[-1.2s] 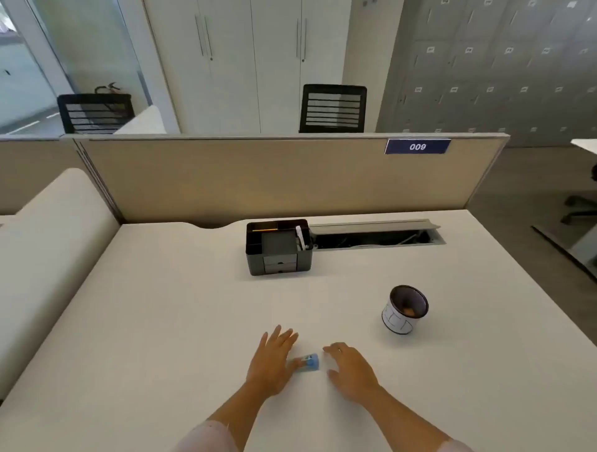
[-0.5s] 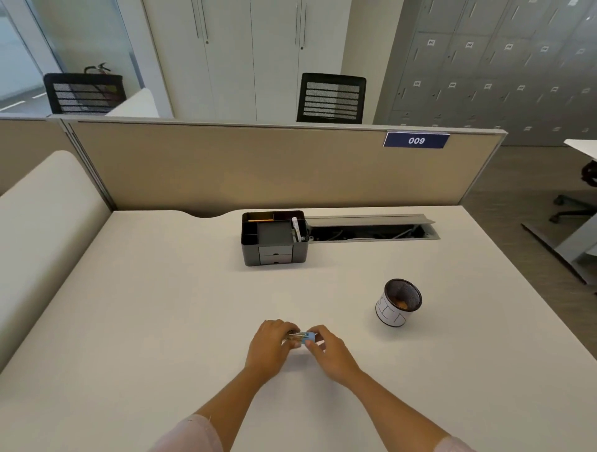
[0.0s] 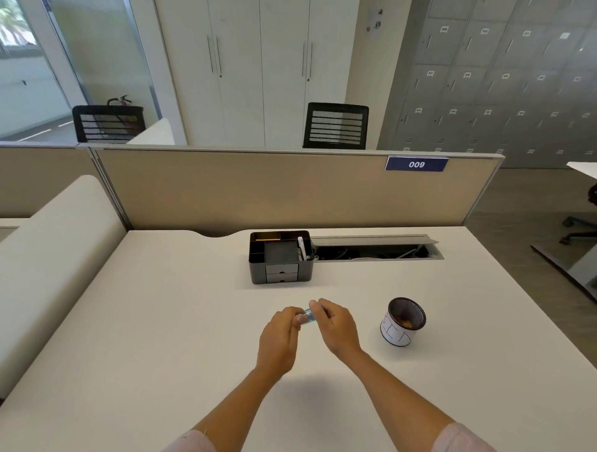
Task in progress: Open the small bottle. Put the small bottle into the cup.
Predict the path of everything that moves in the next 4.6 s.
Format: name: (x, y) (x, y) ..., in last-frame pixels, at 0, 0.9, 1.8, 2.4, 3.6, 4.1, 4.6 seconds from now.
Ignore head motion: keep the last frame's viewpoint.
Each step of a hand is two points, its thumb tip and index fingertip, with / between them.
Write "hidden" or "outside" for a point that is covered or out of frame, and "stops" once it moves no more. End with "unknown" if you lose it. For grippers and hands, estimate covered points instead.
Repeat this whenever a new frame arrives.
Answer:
small clear bottle: (303, 318) (296, 309) (284, 320) (313, 299) (422, 313) (418, 317) (416, 309)
small blue bottle cap: (311, 313) (317, 299) (311, 372) (311, 375) hidden hidden hidden
left hand: (296, 313)/(304, 319) (283, 297)/(293, 324) (284, 325)/(286, 330) (314, 301)/(322, 303) (398, 346)/(398, 313) stops
right hand: (312, 300)/(315, 321) (320, 284)/(321, 308) (307, 383)/(310, 366) (321, 308)/(305, 317) (426, 321)/(423, 311) (426, 323)/(419, 311) (428, 310)/(424, 300)

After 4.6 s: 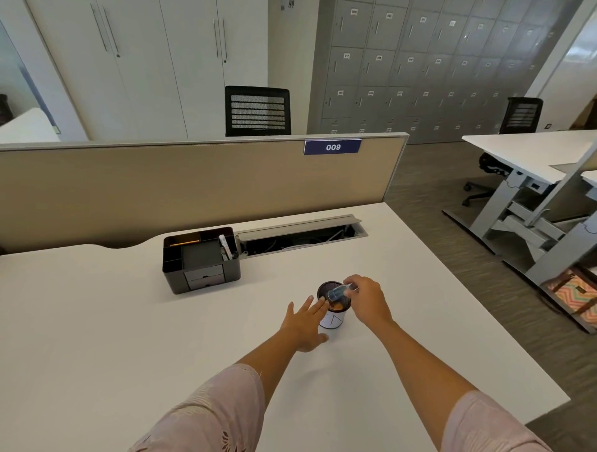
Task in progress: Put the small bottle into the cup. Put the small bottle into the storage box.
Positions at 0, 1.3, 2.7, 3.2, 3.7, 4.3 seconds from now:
small clear bottle: (340, 292) (244, 348) (221, 309) (213, 305) (214, 266) (203, 259)
small blue bottle cap: hidden (206, 350) (198, 313) (189, 311) (197, 270) (184, 259)
left hand: (328, 333)/(325, 298) (220, 351)/(218, 347) (201, 309)/(202, 302) (194, 306)/(195, 298) (193, 330)/(179, 304) (194, 320)/(179, 295)
right hand: (351, 290)/(347, 282) (260, 345)/(257, 348) (238, 309)/(234, 300) (229, 303)/(225, 297) (223, 257)/(225, 259) (221, 256)/(214, 249)

